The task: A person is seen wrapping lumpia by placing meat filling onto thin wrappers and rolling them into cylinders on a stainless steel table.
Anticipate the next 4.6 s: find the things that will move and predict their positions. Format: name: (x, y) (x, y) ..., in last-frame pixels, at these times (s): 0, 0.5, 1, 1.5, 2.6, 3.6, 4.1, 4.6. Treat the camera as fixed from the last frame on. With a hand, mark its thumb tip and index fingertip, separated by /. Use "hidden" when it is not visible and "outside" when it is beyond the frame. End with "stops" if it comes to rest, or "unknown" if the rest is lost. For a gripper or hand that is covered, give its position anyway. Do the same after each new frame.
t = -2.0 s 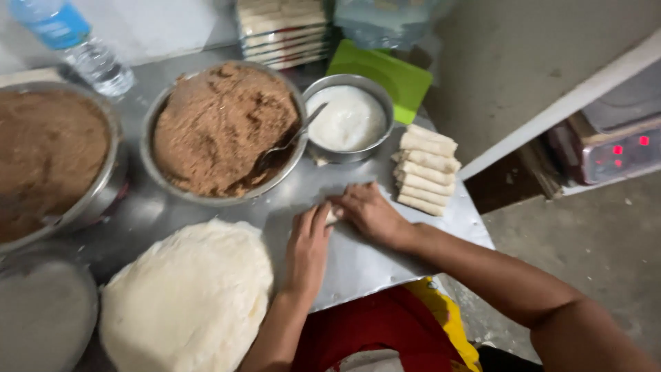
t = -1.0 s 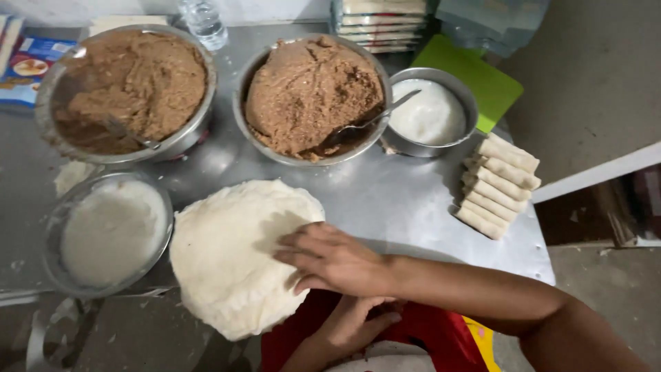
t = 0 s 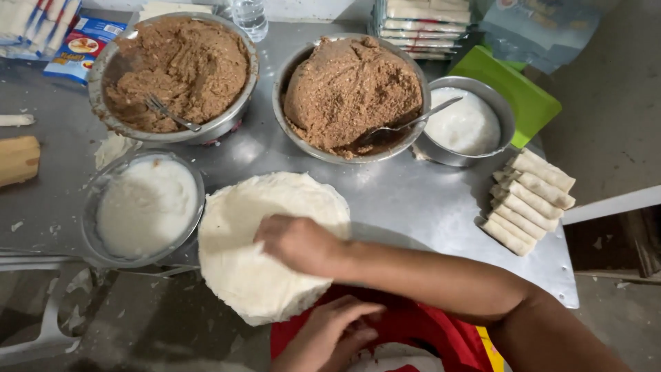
thin lumpia wrapper: (273, 243) (365, 207) (405, 230) (394, 261) (412, 234) (425, 241) (425, 261) (415, 269)
left hand: (375, 332)/(384, 309) (353, 276)/(368, 275) (372, 255)/(375, 218) (323, 231)/(322, 241) (405, 255)/(387, 235) (396, 236)/(395, 229) (396, 237)/(385, 228) (351, 242)/(358, 234)
right hand: (265, 242)/(262, 252) (370, 258)/(362, 245) (402, 260)/(406, 213) (432, 219)/(422, 221) (404, 260)/(403, 260) (459, 235)/(442, 223) (426, 245)/(414, 235) (446, 230)/(438, 224)

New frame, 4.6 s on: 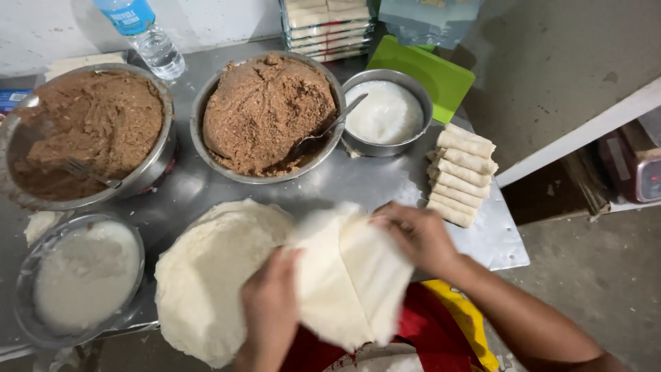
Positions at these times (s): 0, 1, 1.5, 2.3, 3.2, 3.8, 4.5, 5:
metal spoon: (329, 128) (329, 128) (329, 128) (329, 128) (296, 156) (367, 205) (388, 224) (337, 145)
thin lumpia wrapper: (359, 271) (347, 226) stops
left hand: (292, 261)/(298, 251) (343, 260)/(316, 225) (350, 293)/(340, 272) (349, 291)/(339, 271) (343, 261)/(337, 246) (354, 253)/(346, 230) (363, 273)/(334, 234) (339, 285)/(350, 266)
right hand: (380, 226)/(370, 222) (377, 131)/(372, 119) (367, 184)/(347, 175) (365, 161)/(363, 158) (332, 139)/(308, 150) (375, 200)/(379, 191) (396, 220)/(404, 214) (388, 142)/(369, 138)

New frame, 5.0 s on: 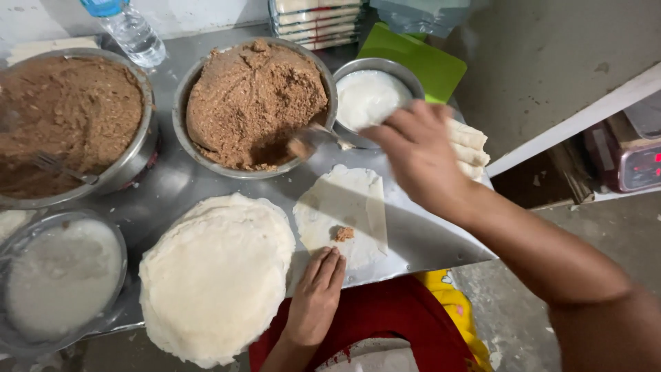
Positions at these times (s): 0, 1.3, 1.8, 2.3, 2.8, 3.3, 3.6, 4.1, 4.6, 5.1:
metal spoon: (330, 135) (315, 132) stops
thin lumpia wrapper: (341, 219) (348, 216) (348, 199) (349, 205) (355, 207) (362, 236) (360, 230) (357, 224) (355, 220) (354, 215)
left hand: (332, 278)/(343, 259) (326, 262)/(329, 260) (327, 212)/(334, 203) (323, 248)/(334, 231) (336, 236)/(337, 236) (328, 280)/(335, 260) (354, 277)/(362, 264) (355, 267)/(361, 258) (351, 264)/(358, 239) (344, 252)/(351, 226)
right hand: (383, 132)/(364, 128) (362, 249)/(351, 227) (369, 203)/(366, 197) (361, 236)/(359, 230) (385, 218)/(381, 213) (414, 261)/(414, 251) (396, 280)/(380, 253) (386, 248)/(383, 256) (375, 246)/(367, 236) (370, 242)/(364, 226)

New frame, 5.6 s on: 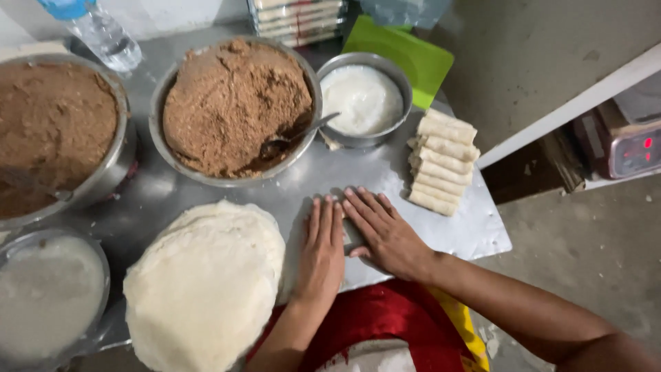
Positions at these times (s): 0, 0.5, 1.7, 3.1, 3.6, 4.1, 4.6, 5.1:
thin lumpia wrapper: hidden (202, 286) (345, 239) (362, 220) (352, 231) (344, 248) (401, 195) (371, 245)
bunch of lumpia wrappers: hidden (202, 288) (343, 244) (360, 224) (346, 233) (339, 252) (216, 283) (203, 290)
left hand: (340, 234)/(340, 206) (343, 216)/(338, 192) (285, 241)/(296, 217) (343, 257)/(337, 241) (317, 238)/(315, 230) (326, 252)/(310, 231) (177, 293)/(148, 280) (345, 221)/(348, 216)
right hand: (347, 260)/(344, 203) (346, 205)/(346, 192) (348, 183)/(336, 161) (346, 267)/(341, 235) (376, 223)/(369, 221) (352, 231)/(340, 230) (422, 187)/(405, 198) (412, 230)/(405, 211)

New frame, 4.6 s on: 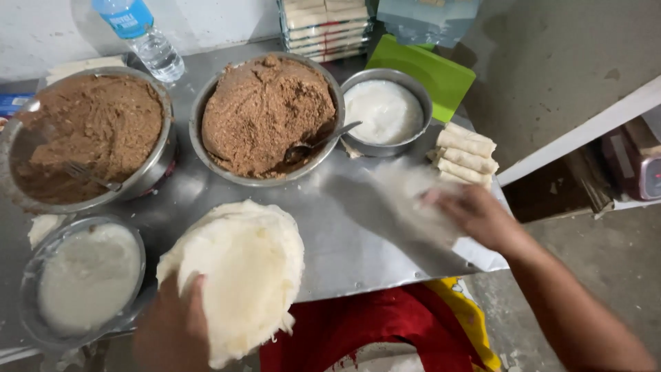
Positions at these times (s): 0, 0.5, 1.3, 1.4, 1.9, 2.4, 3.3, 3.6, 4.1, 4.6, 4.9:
metal spoon: (321, 142) (321, 142) (321, 142) (321, 142) (321, 142) (313, 148) (294, 164) (373, 201) (408, 220) (381, 239) (359, 180)
thin lumpia wrapper: (415, 203) (384, 247) (357, 229) stops
left hand: (202, 283)/(177, 269) (361, 222)/(363, 218) (354, 297)/(343, 276) (354, 300)/(345, 277) (348, 300)/(343, 279) (351, 274)/(347, 259) (349, 268)/(343, 259) (357, 267)/(346, 243) (380, 271)/(350, 221) (342, 294)/(353, 271) (343, 277)/(350, 256)
right hand: (435, 196)/(420, 206) (424, 235)/(419, 218) (387, 160)/(375, 143) (370, 204)/(351, 178) (327, 285)/(301, 242) (325, 136)/(328, 142) (322, 153)/(304, 155) (391, 186)/(380, 191) (416, 218)/(423, 210) (404, 237)/(399, 235) (395, 182)/(379, 181)

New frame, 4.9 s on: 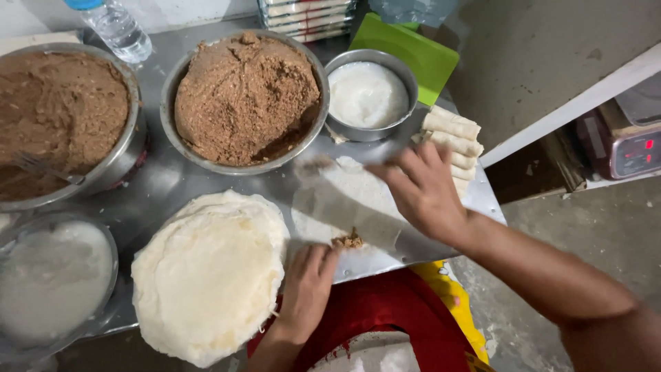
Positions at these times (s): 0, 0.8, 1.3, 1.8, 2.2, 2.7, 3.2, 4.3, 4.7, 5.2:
metal spoon: (346, 165) (309, 122) stops
thin lumpia wrapper: (346, 212) (341, 202) (342, 204) (356, 226) (356, 221) (352, 218) (351, 215) (348, 202) (348, 199) (339, 187)
left hand: (331, 265)/(338, 244) (337, 251)/(344, 238) (317, 262)/(322, 236) (340, 277)/(339, 259) (347, 274)/(358, 255) (348, 259)/(352, 253) (348, 253)/(345, 236) (348, 228)/(343, 219) (349, 240)/(351, 218) (336, 196)/(323, 167)
right hand: (384, 165)/(367, 165) (358, 243)/(349, 232) (389, 233)/(364, 220) (407, 258)/(385, 242) (403, 271)/(386, 254) (371, 250)/(368, 248) (371, 237)/(361, 230) (363, 219)/(359, 211) (365, 237)/(355, 213) (341, 213)/(327, 163)

